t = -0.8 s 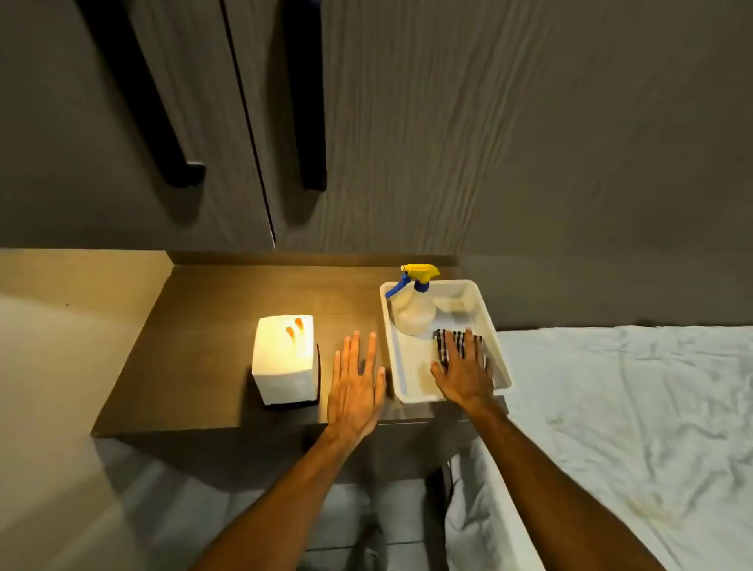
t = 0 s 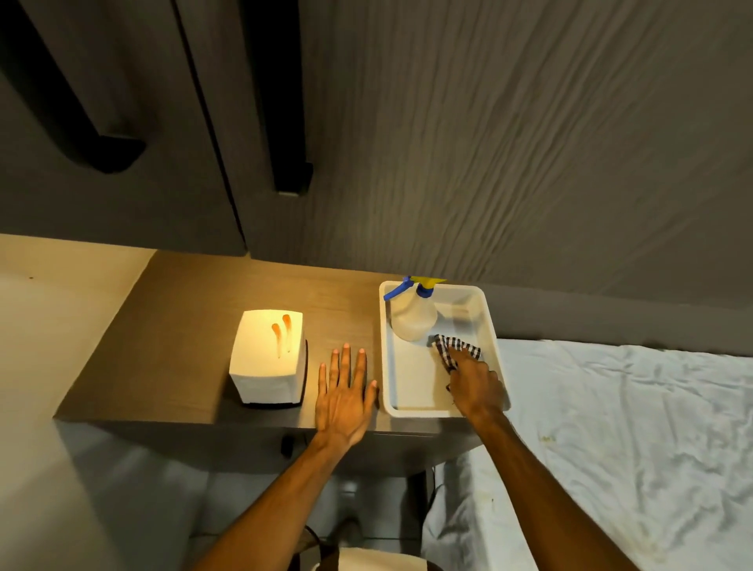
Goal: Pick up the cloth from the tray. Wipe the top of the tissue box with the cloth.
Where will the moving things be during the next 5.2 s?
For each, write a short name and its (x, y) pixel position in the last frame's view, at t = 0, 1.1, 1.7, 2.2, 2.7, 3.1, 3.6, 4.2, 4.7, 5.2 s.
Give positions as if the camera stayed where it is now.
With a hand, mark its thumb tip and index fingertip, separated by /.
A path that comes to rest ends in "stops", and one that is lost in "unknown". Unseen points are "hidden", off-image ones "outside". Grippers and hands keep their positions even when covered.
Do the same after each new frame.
black and white checkered cloth: (456, 353) (275, 310) (280, 311) (284, 311) (292, 312) (282, 308) (286, 306) (291, 323) (283, 336) (278, 330)
left hand: (373, 382)/(358, 349) (245, 332)/(248, 307) (245, 332)/(247, 304) (243, 332)/(248, 302) (246, 329)/(245, 300) (249, 329)/(248, 302) (250, 329)/(247, 300) (250, 331)/(246, 299) (251, 328)/(247, 301) (253, 329)/(254, 303)
right hand: (448, 376)/(456, 347) (266, 332)/(274, 302) (270, 331)/(280, 298) (270, 334)/(283, 301) (283, 338)/(294, 303) (271, 329)/(280, 295) (273, 327)/(284, 297) (274, 357)/(289, 318) (260, 363)/(282, 327) (252, 365)/(269, 321)

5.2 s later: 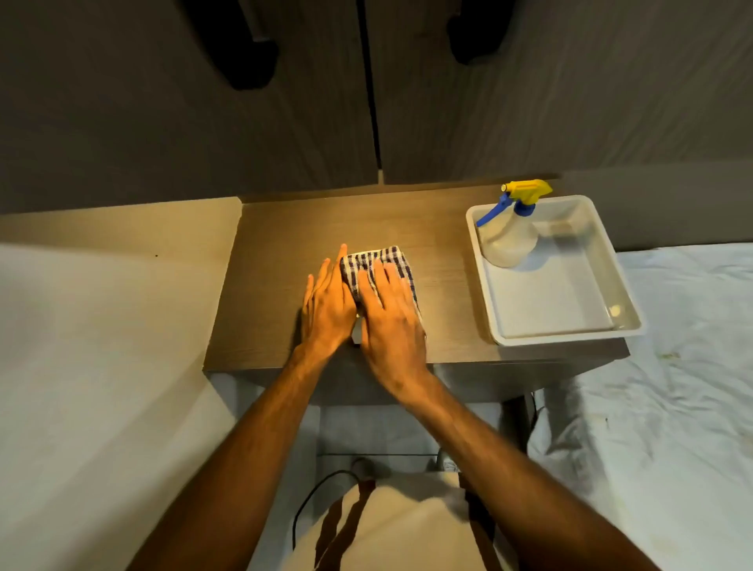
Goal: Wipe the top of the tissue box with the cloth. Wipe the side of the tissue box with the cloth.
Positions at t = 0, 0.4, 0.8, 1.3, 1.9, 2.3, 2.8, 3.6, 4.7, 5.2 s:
black and white checkered cloth: (378, 273) (389, 274) (388, 264) (432, 285) (407, 263) (404, 253) (400, 247) (407, 274) (403, 261) (442, 292)
left hand: (350, 277)/(344, 251) (350, 274)/(341, 250) (349, 275)/(340, 250) (386, 260)/(382, 239) (388, 262)/(376, 242) (386, 260)/(379, 241) (389, 261)/(378, 242) (387, 261)/(380, 240) (388, 261)/(380, 240) (390, 261)/(384, 234)
right hand: (358, 311)/(366, 266) (379, 308)/(379, 268) (380, 298)/(374, 261) (438, 289)/(435, 279) (412, 273)/(405, 260) (407, 267)/(399, 252) (409, 260)/(399, 245) (410, 288)/(404, 271) (412, 268)/(405, 259) (460, 283)/(452, 263)

